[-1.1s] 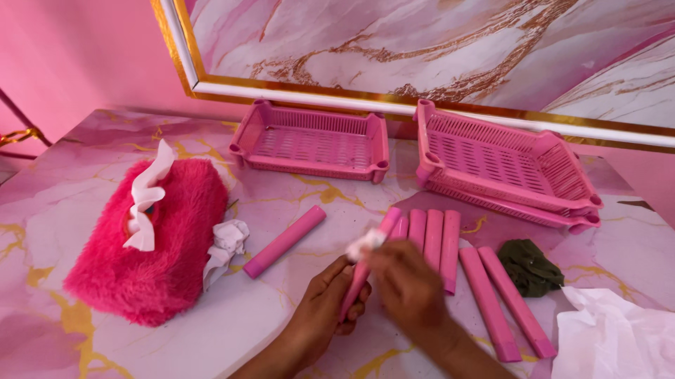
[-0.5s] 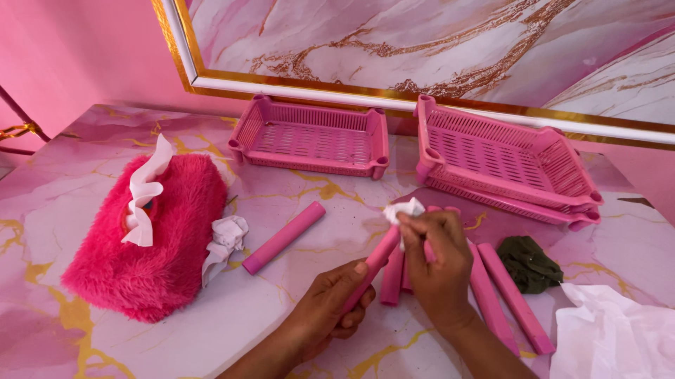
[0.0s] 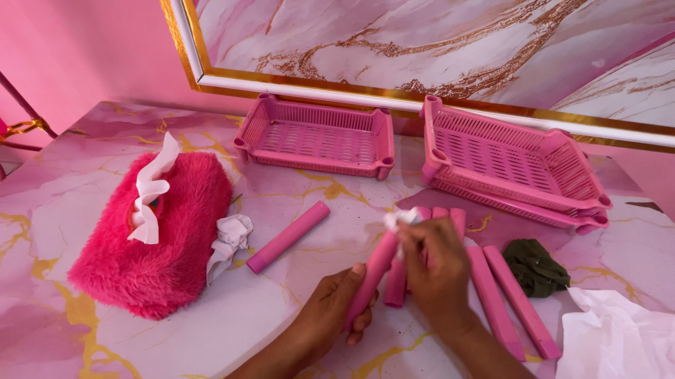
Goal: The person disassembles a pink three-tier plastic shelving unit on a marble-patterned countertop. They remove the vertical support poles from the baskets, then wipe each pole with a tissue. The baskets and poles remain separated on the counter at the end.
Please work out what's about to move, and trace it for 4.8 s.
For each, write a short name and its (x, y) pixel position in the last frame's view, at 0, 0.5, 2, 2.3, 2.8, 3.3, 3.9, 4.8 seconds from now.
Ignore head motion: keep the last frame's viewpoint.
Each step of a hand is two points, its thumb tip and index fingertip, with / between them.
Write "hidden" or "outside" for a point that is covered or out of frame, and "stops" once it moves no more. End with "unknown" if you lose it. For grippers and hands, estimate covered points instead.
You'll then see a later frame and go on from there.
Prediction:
crumpled white tissue: (401, 219) (378, 241) (400, 237) (368, 243) (401, 225) (380, 255) (437, 215) (422, 226)
pink plastic pole: (372, 276) (368, 269) (359, 271) (359, 278) (367, 283) (343, 260) (304, 237) (287, 243)
pink plastic pole: (398, 267) (398, 267) (398, 267) (398, 267) (398, 267) (398, 267) (398, 267) (345, 232)
left hand: (357, 264)/(378, 294) (353, 263)/(378, 258) (345, 254)/(369, 243) (350, 257)/(374, 249) (360, 263)/(380, 262) (352, 253)/(350, 227) (323, 232)/(327, 210) (339, 243)/(332, 225)
right hand: (399, 236)/(399, 232) (384, 262)/(380, 254) (406, 244)/(400, 231) (376, 258)/(375, 249) (406, 235)/(401, 223) (388, 249)/(379, 245) (443, 216)/(437, 209) (426, 228)/(422, 219)

